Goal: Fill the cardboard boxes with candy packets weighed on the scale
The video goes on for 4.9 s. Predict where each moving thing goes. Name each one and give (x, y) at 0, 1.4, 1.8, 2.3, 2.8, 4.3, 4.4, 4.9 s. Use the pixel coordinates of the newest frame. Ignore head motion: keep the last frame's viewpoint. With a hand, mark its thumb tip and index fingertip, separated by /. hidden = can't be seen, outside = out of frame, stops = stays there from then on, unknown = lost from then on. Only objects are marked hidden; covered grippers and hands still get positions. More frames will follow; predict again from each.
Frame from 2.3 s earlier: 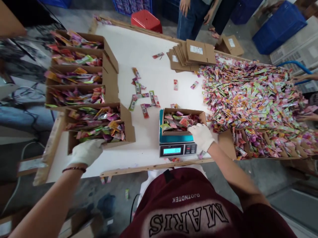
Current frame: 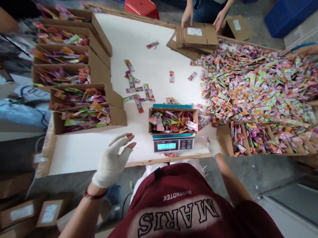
cardboard box of candy: (173, 121) (177, 123) (174, 123) (172, 123) (92, 155) (87, 133) stops
cardboard box of candy: (235, 139) (235, 139) (235, 139) (210, 129) (184, 118) (180, 120) (179, 120) (182, 129)
left hand: (133, 144)/(133, 140) (162, 124)/(165, 123) (157, 120)/(161, 116) (172, 138)/(172, 140) (95, 165)/(102, 163) (167, 118)/(171, 119) (166, 118)/(168, 121) (192, 105)/(201, 100)

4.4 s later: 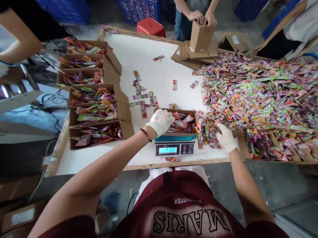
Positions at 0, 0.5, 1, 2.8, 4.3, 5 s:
cardboard box of candy: (180, 122) (181, 128) (171, 122) (86, 160) (92, 115) (92, 115)
cardboard box of candy: (253, 144) (253, 144) (253, 144) (182, 122) (180, 126) (182, 128)
left hand: (168, 121)/(170, 124) (190, 106)/(198, 102) (147, 124)/(148, 126) (93, 170)/(105, 167) (178, 130)/(183, 122) (225, 99)/(241, 87)
right hand: (214, 131)/(212, 125) (211, 105)/(205, 96) (190, 125)/(181, 123) (190, 133)/(185, 133) (211, 132)/(209, 128) (246, 104)/(247, 89)

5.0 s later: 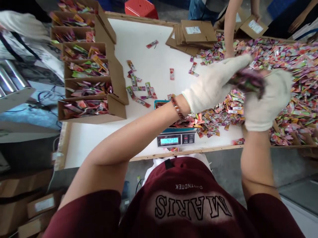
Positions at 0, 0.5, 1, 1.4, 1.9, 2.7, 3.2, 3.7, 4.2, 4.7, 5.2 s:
cardboard box of candy: (180, 118) (178, 116) (179, 116) (176, 115) (176, 115) (176, 115) (177, 114) (138, 123) (90, 123) stops
cardboard box of candy: (264, 130) (264, 130) (264, 130) (264, 130) hidden hidden hidden hidden (201, 102) (174, 108) (175, 108)
left hand: (225, 84)/(242, 69) (168, 110)/(168, 111) (163, 107)/(164, 105) (132, 120)/(134, 120) (143, 119)/(145, 120) (138, 121)/(140, 121) (180, 124)/(179, 120) (142, 136)/(147, 137) (105, 131)/(102, 135) (109, 137)/(107, 136) (169, 113)/(169, 111)
right hand: (247, 89)/(250, 72) (194, 115)/(191, 108) (229, 97)/(228, 91) (202, 125)/(199, 121) (236, 98)/(234, 90) (224, 106)/(225, 108) (246, 99)/(252, 94) unknown

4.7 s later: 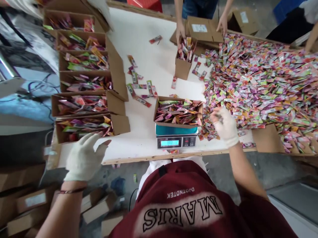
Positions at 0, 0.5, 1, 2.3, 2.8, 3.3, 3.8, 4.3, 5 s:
cardboard box of candy: (87, 127) (87, 127) (87, 127) (78, 120) (70, 119) stops
cardboard box of candy: (179, 112) (180, 113) (185, 115) (175, 114) (174, 114) (177, 114) (175, 113) (174, 114) (178, 114)
left hand: (110, 141)/(107, 140) (174, 119)/(174, 116) (189, 97)/(187, 99) (97, 113)/(98, 123) (122, 131)/(128, 138) (123, 130)/(127, 133) (132, 125)/(137, 124) (151, 120)/(153, 116) (141, 112)/(143, 107)

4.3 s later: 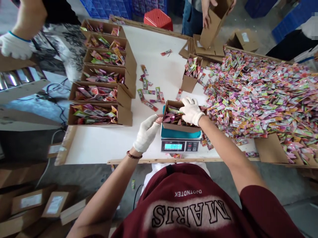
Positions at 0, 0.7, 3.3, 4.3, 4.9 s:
cardboard box of candy: (181, 116) (186, 115) (92, 132) (95, 131) (95, 131)
cardboard box of candy: (279, 149) (279, 149) (181, 118) (186, 119) (183, 117)
left hand: (162, 119)/(163, 117) (155, 111)/(156, 108) (120, 135)/(122, 133) (140, 141)/(141, 141) (150, 136)/(151, 134)
right hand: (183, 117)/(180, 114) (228, 113)/(227, 107) (188, 127)/(192, 109) (230, 110)/(232, 99) (195, 120)/(194, 122)

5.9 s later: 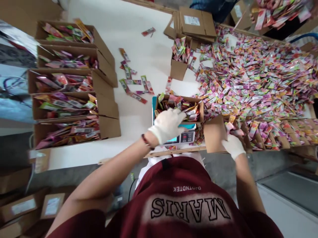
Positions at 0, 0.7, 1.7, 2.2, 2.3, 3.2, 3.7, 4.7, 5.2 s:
cardboard box of candy: (179, 110) (73, 165) (82, 102) stops
cardboard box of candy: (203, 128) (176, 114) (176, 112) (176, 116) (176, 116) (177, 117) (181, 117) (162, 118) (84, 124)
cardboard box of candy: hidden (236, 140) (236, 140) (236, 140) (236, 140) (236, 140) (236, 140) (231, 136) (209, 110)
left hand: (183, 123)/(182, 118) (86, 179)/(98, 174) (123, 117)/(119, 111) (138, 121)/(138, 114) (141, 118)/(141, 111) (157, 120)/(160, 115) (166, 122)/(167, 117) (156, 132)/(161, 133) (95, 128)/(92, 135)

